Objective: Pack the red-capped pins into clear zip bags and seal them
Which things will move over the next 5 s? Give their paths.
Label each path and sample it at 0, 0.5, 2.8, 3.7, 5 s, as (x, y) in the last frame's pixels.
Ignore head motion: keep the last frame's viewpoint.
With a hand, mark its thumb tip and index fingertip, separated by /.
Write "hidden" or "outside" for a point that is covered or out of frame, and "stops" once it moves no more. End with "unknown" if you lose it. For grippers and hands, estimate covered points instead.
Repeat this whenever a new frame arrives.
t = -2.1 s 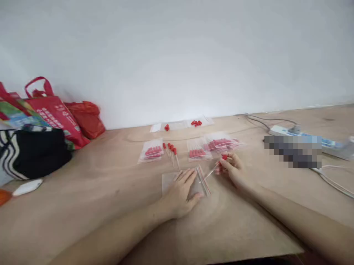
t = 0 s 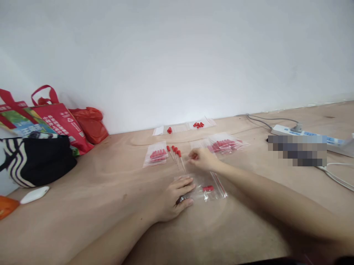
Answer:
red-capped pin: (181, 161) hidden (196, 182) hidden hidden
red-capped pin: (177, 156) (177, 156) (177, 152) (207, 170) hidden
left hand: (192, 202)/(197, 186) (192, 202)/(198, 187) (191, 200)/(195, 183) (191, 198)/(195, 177) (190, 200)/(196, 186)

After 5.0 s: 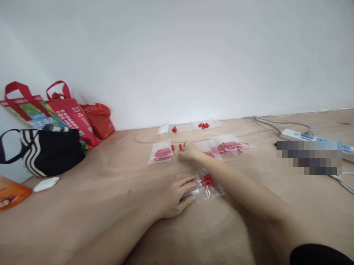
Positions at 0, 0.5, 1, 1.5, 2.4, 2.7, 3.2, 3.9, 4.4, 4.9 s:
red-capped pin: (182, 152) (191, 148) (231, 159) (222, 165) (205, 180) hidden hidden hidden hidden hidden
red-capped pin: (175, 152) (175, 152) (175, 152) (175, 152) (175, 152) (175, 152) (175, 152) (229, 154) (220, 167) (207, 175)
left hand: (194, 199)/(201, 186) (194, 198)/(199, 187) (193, 198)/(198, 187) (193, 198)/(196, 188) (194, 197)/(197, 177) (194, 198)/(200, 183) (194, 200)/(199, 186) (193, 199)/(190, 190) (194, 198)/(192, 187) (194, 198)/(194, 179)
right hand: (178, 153)/(180, 153) (188, 145)/(189, 140) (230, 152)/(235, 146) (227, 157)/(229, 155) (214, 181)/(213, 183) (216, 174)/(217, 175) (177, 153)/(179, 151) (226, 151)/(232, 136) (225, 160)/(227, 157) (216, 175)/(216, 173)

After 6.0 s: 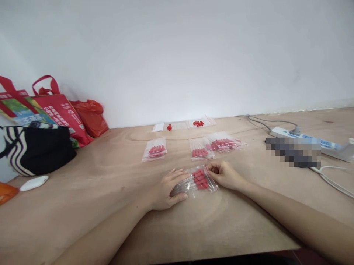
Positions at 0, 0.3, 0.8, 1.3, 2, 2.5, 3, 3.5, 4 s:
clear zip bag: (195, 181) (196, 183) (195, 185) (180, 161) (187, 151) (186, 150) (184, 151) (183, 150) (181, 151)
left hand: (186, 197)/(191, 176) (185, 197)/(192, 180) (183, 188)/(193, 177) (179, 181)/(181, 168) (180, 165)/(183, 158) (176, 161)/(179, 161) stops
right hand: (204, 173)/(206, 176) (204, 177)/(209, 181) (214, 175)/(208, 174) (188, 173)/(187, 173) (197, 158)/(196, 160) (198, 158)/(195, 160) (198, 156)/(195, 157) (196, 156)/(194, 156) (183, 159)/(181, 159)

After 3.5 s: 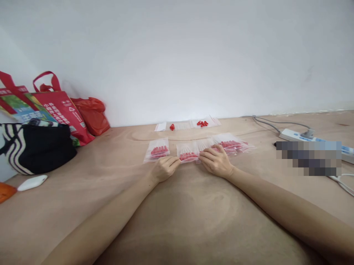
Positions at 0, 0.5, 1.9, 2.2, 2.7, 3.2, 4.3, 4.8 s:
clear zip bag: (188, 152) (186, 153) (185, 153) (185, 153) (178, 151) (182, 148) (184, 146) (184, 146)
left hand: (180, 163)/(181, 163) (180, 163)/(183, 161) (179, 162)/(183, 162) (182, 161)/(185, 161) (176, 159)/(175, 161) (191, 162)/(190, 157) (195, 161)/(199, 159) (193, 159)/(196, 159)
right hand: (201, 159)/(199, 159) (187, 161)/(185, 161) (192, 159)/(190, 160) (188, 160)/(186, 161) (204, 152)/(202, 154) (218, 160)/(214, 159) stops

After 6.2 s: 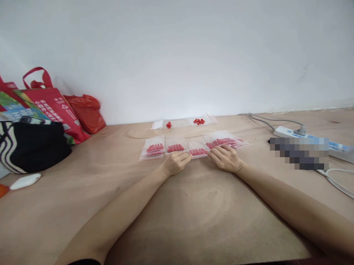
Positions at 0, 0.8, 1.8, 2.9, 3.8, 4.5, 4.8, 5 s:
clear zip bag of red-capped pins: (217, 141) (217, 141) (217, 141) (196, 169) (195, 166) (193, 164) stops
left hand: (190, 158)/(193, 158) (187, 158)/(186, 146) (185, 156)/(187, 149) (187, 178)/(195, 173) (182, 174)/(188, 173) stops
right hand: (211, 155)/(211, 156) (199, 150)/(200, 152) (229, 144)/(227, 146) (210, 176)/(204, 169) (211, 173)/(204, 173) (197, 174)/(192, 171) (190, 174)/(187, 172) (191, 174)/(189, 173)

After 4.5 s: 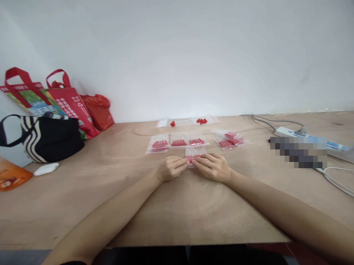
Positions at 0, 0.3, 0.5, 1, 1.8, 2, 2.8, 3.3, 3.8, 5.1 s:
clear zip bag of red-capped pins: (195, 157) (194, 156) (194, 157) (197, 159) (200, 160) (210, 153) (200, 139) stops
clear zip bag of red-capped pins: (231, 136) (231, 136) (231, 136) (231, 136) (231, 136) (231, 136) (231, 136) (227, 136) (226, 137) (191, 167)
left hand: (187, 166)/(190, 166) (186, 165)/(189, 164) (186, 165)/(190, 165) (187, 168)/(190, 168) (189, 170)/(192, 167) (186, 158)/(189, 148) (192, 151)/(192, 143) (192, 151)/(191, 143) (190, 148)/(191, 143) (192, 175)/(199, 170)
right hand: (199, 166)/(194, 164) (192, 166)/(190, 165) (193, 166)/(191, 166) (205, 168)/(203, 167) (206, 168)/(200, 162) (220, 155)/(214, 154) (204, 138)/(202, 141) (227, 138)/(228, 138) (227, 134)/(227, 136) (203, 182)/(198, 164)

